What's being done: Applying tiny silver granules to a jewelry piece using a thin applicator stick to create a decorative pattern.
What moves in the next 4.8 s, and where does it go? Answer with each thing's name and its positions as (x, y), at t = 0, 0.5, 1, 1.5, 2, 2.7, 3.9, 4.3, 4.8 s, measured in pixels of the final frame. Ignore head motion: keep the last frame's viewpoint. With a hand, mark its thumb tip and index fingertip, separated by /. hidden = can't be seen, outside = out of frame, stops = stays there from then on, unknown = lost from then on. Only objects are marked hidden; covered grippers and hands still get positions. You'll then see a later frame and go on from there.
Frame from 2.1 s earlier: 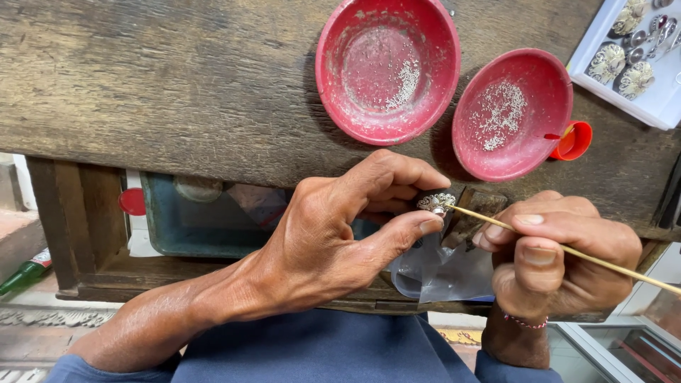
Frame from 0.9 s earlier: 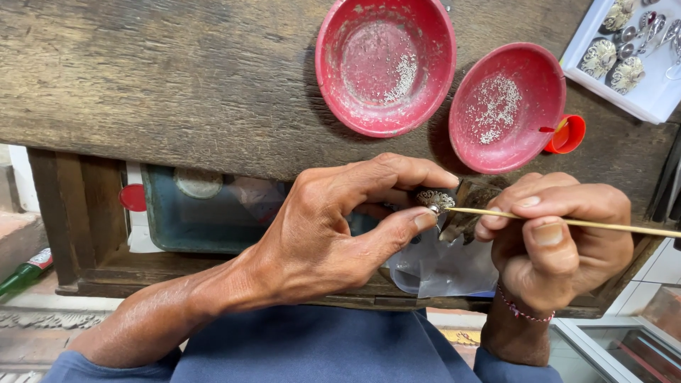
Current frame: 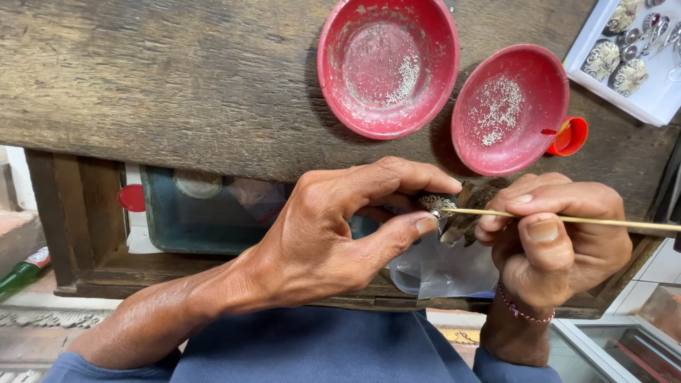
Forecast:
black and silver filigree jewelry piece: (436, 204) (438, 203) (439, 200) (440, 199) stops
thin wooden applicator stick: (563, 219) (565, 227) (571, 239) (571, 238) (571, 239) (570, 238) (574, 241) (572, 244) (568, 244)
left hand: (429, 222)/(453, 186) (432, 221)/(452, 185) (440, 220)/(447, 179) (440, 220)/(447, 179) (442, 218)/(446, 179) (440, 218)/(446, 177) (440, 218)/(445, 174) stops
right hand: (539, 212)/(527, 204) (543, 219)/(528, 206) (542, 223)/(524, 209) (539, 222)/(521, 208) (542, 222)/(523, 210) (537, 221)/(519, 209) (541, 222)/(521, 210) (540, 225)/(516, 210) (532, 223)/(513, 211)

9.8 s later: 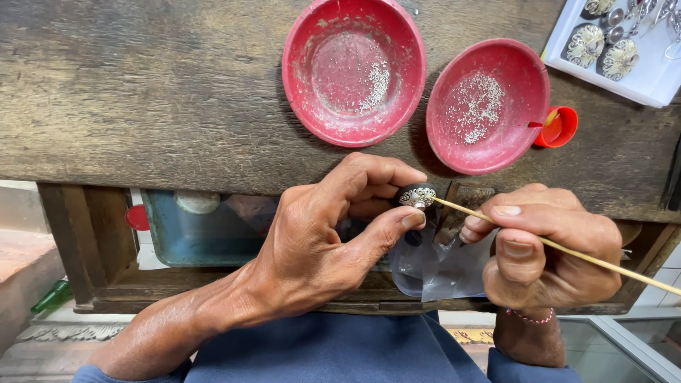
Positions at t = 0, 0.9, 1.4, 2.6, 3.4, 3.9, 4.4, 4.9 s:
thin wooden applicator stick: (558, 246) (549, 245) (554, 247) (557, 234) (559, 229) (556, 227) (556, 228) (554, 217)
left hand: (417, 220)/(415, 178) (417, 219)/(414, 177) (418, 220)/(415, 178) (412, 222)/(413, 184) (416, 226)/(416, 192) stops
right hand: (516, 226)/(494, 210) (507, 228)/(491, 211) (510, 227)/(493, 213) (520, 218)/(506, 203) (536, 221)/(519, 205) (535, 218)/(520, 203) (528, 216)/(514, 202) (523, 204)/(499, 195)

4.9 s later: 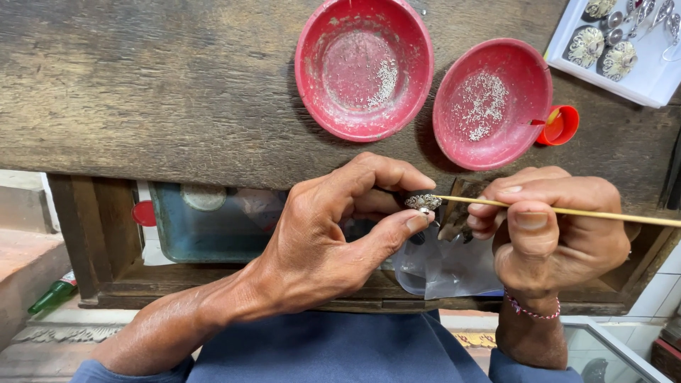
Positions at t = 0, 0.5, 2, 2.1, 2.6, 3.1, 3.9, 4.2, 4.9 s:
black and silver filigree jewelry piece: (424, 202) (425, 204) (431, 190) (432, 190) (432, 188) (434, 189) (433, 178) (429, 183) (430, 186)
thin wooden applicator stick: (559, 211) (564, 206) outside outside outside outside (617, 197) (574, 223) (571, 227)
left hand: (423, 220)/(425, 186) (423, 222)/(425, 192) (427, 209)/(430, 175) (428, 209)/(428, 175) (427, 209)/(429, 172) (428, 211)/(431, 174) (429, 200)/(432, 159) (425, 204)/(428, 165) (425, 206)/(427, 167)
right hand: (528, 197)/(503, 190) (542, 192)/(507, 191) (641, 144)/(626, 148) (643, 145)/(624, 150) (666, 146)/(630, 150) (644, 144)/(626, 147) (649, 192)/(607, 188) (545, 205)/(528, 193) (528, 204)/(519, 194)

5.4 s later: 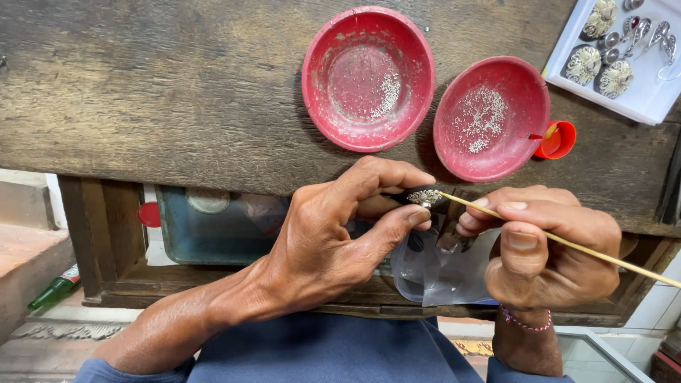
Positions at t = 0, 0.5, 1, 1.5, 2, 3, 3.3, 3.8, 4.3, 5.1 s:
thin wooden applicator stick: (560, 239) (560, 235) (558, 235) (560, 238) outside (679, 196) (646, 205) (563, 224) (563, 221) (562, 218)
right hand: (522, 217)/(512, 206) (525, 215)/(517, 206) (524, 217)/(515, 206) (529, 222)/(512, 208) (655, 168)/(633, 163) (654, 163)/(635, 162) (660, 196)/(641, 192) (537, 207)/(520, 198) (528, 209)/(515, 197) (532, 202)/(516, 196)

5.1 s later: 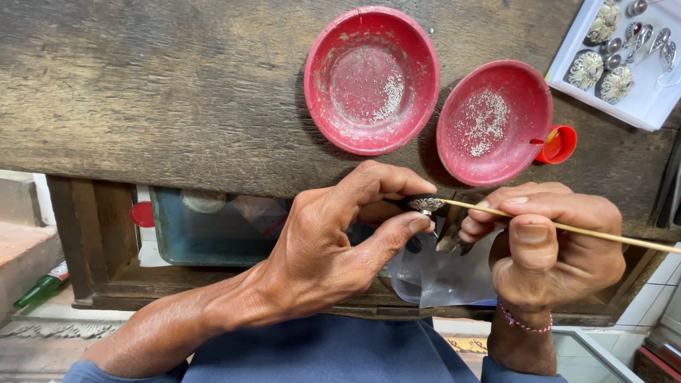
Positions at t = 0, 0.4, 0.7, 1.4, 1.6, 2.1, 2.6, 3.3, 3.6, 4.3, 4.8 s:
thin wooden applicator stick: (560, 226) (597, 232) (608, 213) (600, 217) (603, 218) (593, 216) (597, 209) (588, 212) stops
right hand: (530, 210)/(513, 202) (553, 216)/(537, 204) (578, 189)/(575, 179) (552, 187)/(563, 178) (552, 188)/(562, 177) (556, 188)/(555, 179) (562, 181)/(562, 178) (552, 183)/(552, 181) (549, 184)/(550, 181) (549, 184)/(548, 181) (548, 182)/(545, 178)

